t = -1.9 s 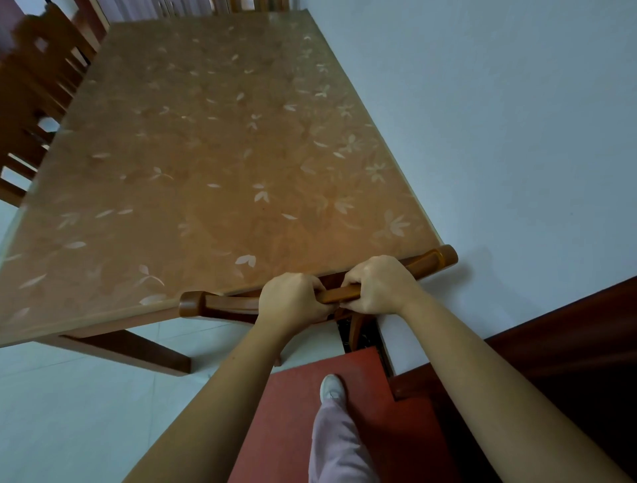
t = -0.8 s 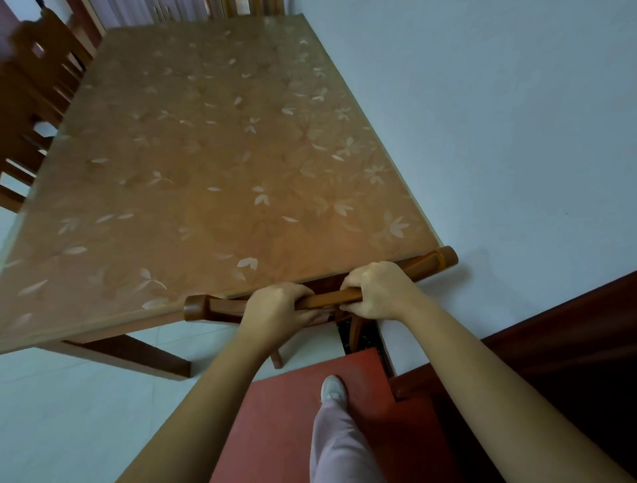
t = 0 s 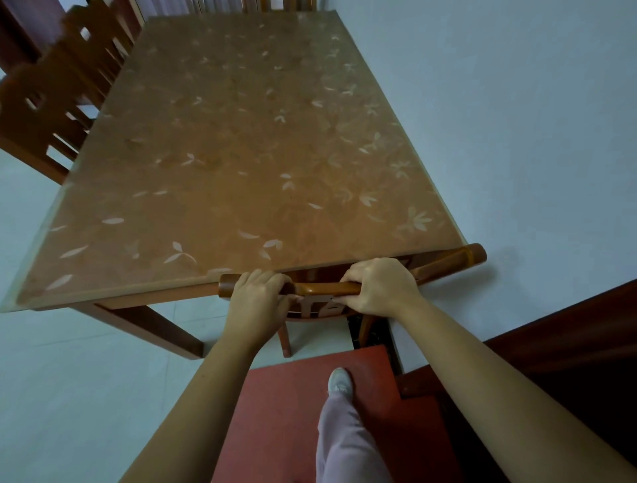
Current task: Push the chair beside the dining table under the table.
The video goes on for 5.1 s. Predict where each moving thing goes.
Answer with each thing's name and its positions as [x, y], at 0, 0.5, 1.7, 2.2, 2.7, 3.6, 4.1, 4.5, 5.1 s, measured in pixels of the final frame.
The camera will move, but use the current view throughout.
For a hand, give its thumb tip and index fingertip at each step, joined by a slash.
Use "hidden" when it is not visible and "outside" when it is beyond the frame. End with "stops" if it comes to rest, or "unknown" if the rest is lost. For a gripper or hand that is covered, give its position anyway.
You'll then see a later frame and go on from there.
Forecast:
wooden dining chair with slatted back: [336, 296] [337, 298] [356, 294] [356, 294] [356, 294] hidden hidden hidden hidden
left hand: [295, 299]/[286, 290] [296, 300]/[287, 291] [304, 302]/[294, 280] [172, 315]/[169, 305] outside outside outside outside outside
right hand: [332, 295]/[339, 287] [334, 294]/[344, 287] [337, 298]/[343, 285] [203, 290]/[207, 278] outside outside outside outside outside

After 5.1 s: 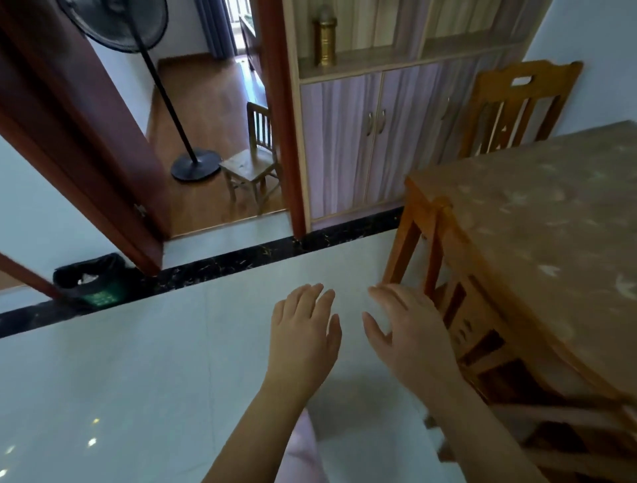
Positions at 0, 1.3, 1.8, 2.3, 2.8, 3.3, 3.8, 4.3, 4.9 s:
left hand: [332, 324]/[327, 301] [398, 81]/[402, 82] [440, 60]/[447, 61] [496, 57]/[503, 53] [522, 65]/[529, 64] [522, 68]/[529, 67] [521, 69]/[532, 65] [516, 70]/[525, 67] [521, 71]/[530, 68]
right hand: [364, 310]/[372, 293] [422, 69]/[431, 73] [454, 65]/[465, 62] [502, 56]/[515, 57] [501, 69]/[519, 68] [503, 69]/[522, 66] [500, 72]/[521, 68] stops

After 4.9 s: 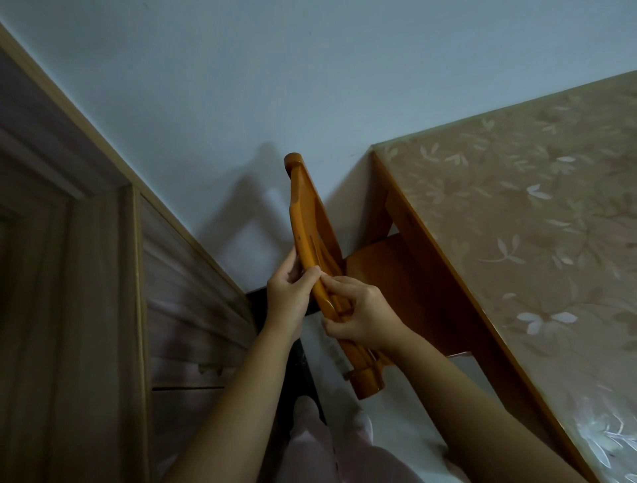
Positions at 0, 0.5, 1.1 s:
left hand: [319, 265]/[302, 239] [317, 267]/[302, 242] [318, 286]/[298, 260]

